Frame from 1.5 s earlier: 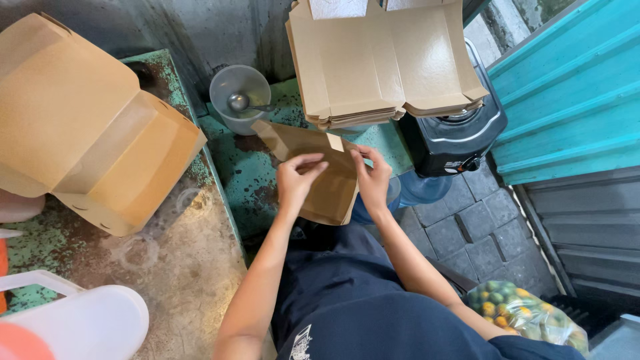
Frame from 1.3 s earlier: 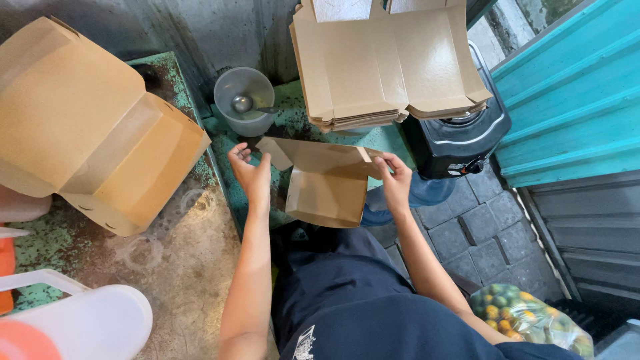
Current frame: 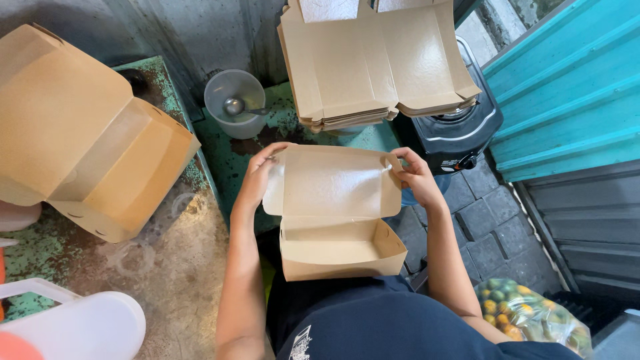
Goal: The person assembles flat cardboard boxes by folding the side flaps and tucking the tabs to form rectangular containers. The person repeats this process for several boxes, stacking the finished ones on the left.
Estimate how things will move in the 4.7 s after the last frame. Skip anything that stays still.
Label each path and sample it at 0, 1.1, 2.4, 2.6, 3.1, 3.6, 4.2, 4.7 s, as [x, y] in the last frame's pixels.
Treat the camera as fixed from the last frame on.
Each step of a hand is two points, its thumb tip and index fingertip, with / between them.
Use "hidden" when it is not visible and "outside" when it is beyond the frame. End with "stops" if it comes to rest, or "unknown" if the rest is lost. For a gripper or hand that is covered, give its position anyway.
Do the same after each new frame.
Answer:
brown cardboard clamshell box: [335, 212] [339, 225] [327, 194] [341, 192] [325, 196] [324, 195] [301, 186] [291, 186]
left hand: [277, 162]/[291, 149] [306, 187]/[312, 180] [255, 157]/[237, 142] [292, 161]/[284, 166] [324, 168]/[303, 155] [324, 169]/[301, 162] [320, 171]/[317, 170] [326, 173]/[323, 170]
right hand: [396, 173]/[390, 157] [358, 189]/[346, 183] [380, 149]/[376, 146] [351, 165]/[353, 156] [340, 161]/[340, 154] [339, 166]/[339, 151] [337, 165]/[342, 155] [335, 165]/[340, 158]

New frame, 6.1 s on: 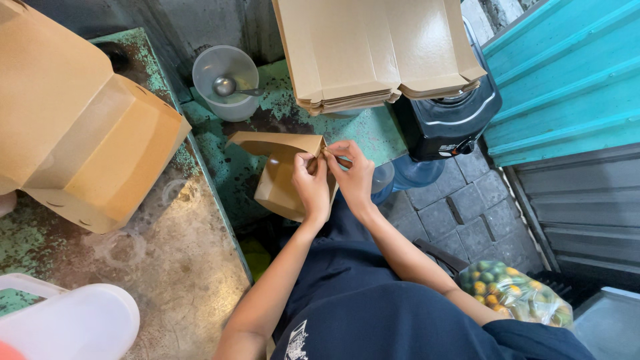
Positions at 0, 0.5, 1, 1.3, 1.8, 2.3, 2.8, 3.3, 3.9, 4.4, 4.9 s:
brown cardboard clamshell box: [284, 172] [282, 173] [281, 174] [282, 177] [285, 168] [288, 166] [295, 167] [290, 170] [310, 188] [321, 161] [319, 188]
left hand: [322, 156]/[317, 159] [325, 155]/[319, 158] [326, 157]/[320, 158] [329, 159]/[324, 160] [330, 155]/[324, 156] [333, 157]/[328, 153] [311, 145]/[309, 148] [281, 146]/[281, 147] [273, 171]/[281, 172] [289, 151]/[286, 137] [314, 170]/[314, 166]
right hand: [328, 153]/[334, 146] [330, 154]/[335, 146] [329, 155]/[335, 155] [331, 154]/[336, 155] [335, 155]/[335, 149] [335, 155]/[337, 148] [330, 161]/[323, 145] [325, 140]/[315, 133] [360, 148]/[344, 143] [341, 170]/[343, 169] [333, 179]/[334, 173]

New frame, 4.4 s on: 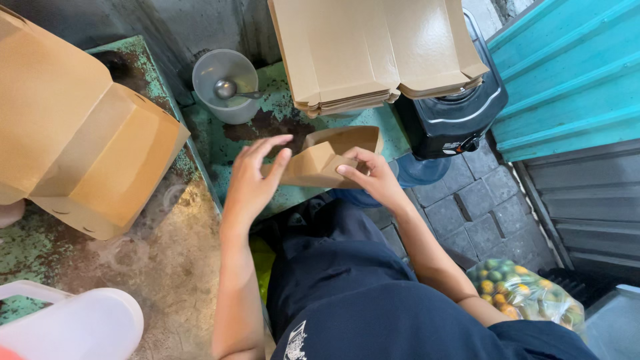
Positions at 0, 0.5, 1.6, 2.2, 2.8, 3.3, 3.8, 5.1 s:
brown cardboard clamshell box: [322, 162] [319, 190] [318, 169] [312, 169] [315, 168] [316, 159] [312, 157] [315, 148]
left hand: [287, 154]/[284, 140] [314, 172]/[315, 167] [331, 193]/[331, 186] [328, 207]/[331, 194] [329, 203]/[338, 193] [329, 199]/[339, 189] [322, 199]/[333, 187] [314, 169]/[314, 156]
right hand: [342, 171]/[344, 170] [333, 181]/[334, 174] [344, 201]/[343, 195] [338, 207]/[338, 197] [341, 206]/[345, 201] [343, 205]/[347, 201] [344, 203]/[344, 197] [325, 180]/[326, 174]

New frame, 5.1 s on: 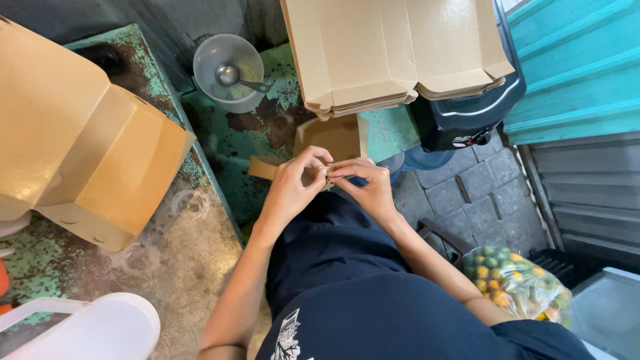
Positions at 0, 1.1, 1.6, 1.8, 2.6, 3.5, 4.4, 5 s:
brown cardboard clamshell box: [325, 148] [321, 150] [324, 149] [324, 149] [330, 151] [333, 168] [343, 174] [347, 127]
left hand: [323, 172]/[324, 158] [331, 189]/[320, 149] [327, 184]/[315, 147] [328, 183]/[316, 147] [323, 175]/[313, 147] [318, 165]/[308, 146] [308, 165]/[287, 128] [285, 172]/[244, 134]
right hand: [334, 180]/[334, 174] [333, 182]/[329, 175] [335, 181]/[326, 173] [332, 180]/[330, 174] [331, 173]/[332, 165] [324, 169]/[326, 172] [404, 136]/[389, 133] [429, 130]/[404, 117]

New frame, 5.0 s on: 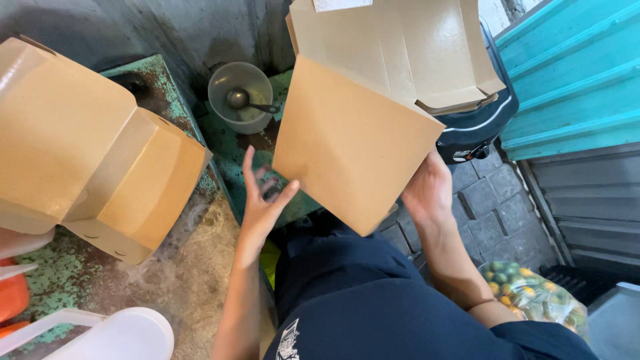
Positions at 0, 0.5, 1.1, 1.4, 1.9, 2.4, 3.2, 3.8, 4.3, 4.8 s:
brown cardboard clamshell box: [352, 143] [320, 171] [266, 199] [298, 193] [317, 187] [339, 179] [316, 150] [305, 138] [302, 138] [93, 130]
left hand: [294, 186]/[254, 152] [285, 181]/[276, 155] [241, 197]/[250, 179] [255, 178]/[272, 164] [270, 173]/[291, 161] [271, 187]/[293, 177] [272, 148]/[270, 144] [262, 145]/[245, 136] [255, 146]/[255, 138] [57, 189]/[15, 204]
right hand: [430, 143]/[406, 132] [344, 192]/[320, 194] [279, 230]/[245, 185] [315, 191]/[274, 180] [327, 190]/[294, 170] [394, 145]/[397, 110] [353, 118]/[351, 114] [351, 114]/[374, 72] [349, 110]/[347, 85] [159, 72]/[152, 64]

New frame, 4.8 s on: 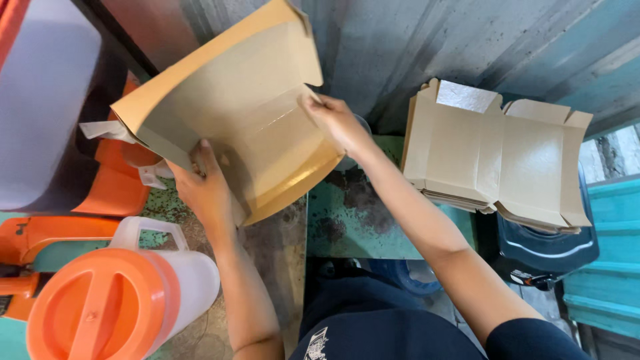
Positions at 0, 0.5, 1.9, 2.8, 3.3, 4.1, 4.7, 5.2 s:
brown cardboard clamshell box: [245, 120] [238, 140] [265, 153] [263, 163] [261, 163] [262, 161] [265, 154] [270, 158]
open brown cardboard box stack: [227, 134] [227, 134] [262, 151] [254, 148] [253, 148] [254, 149] [259, 148] [266, 159]
left hand: [206, 147]/[174, 145] [186, 156]/[177, 165] [224, 154]/[213, 158] [215, 160]/[193, 142] [199, 151]/[171, 129] [203, 156]/[173, 132] [206, 146]/[188, 134] [222, 151]/[209, 153]
right hand: [305, 102]/[300, 95] [294, 124]/[296, 118] [294, 121]/[293, 118] [296, 127]/[304, 89] [302, 114]/[302, 94] [302, 111]/[305, 89] [300, 100]/[303, 81] [303, 118]/[303, 114]

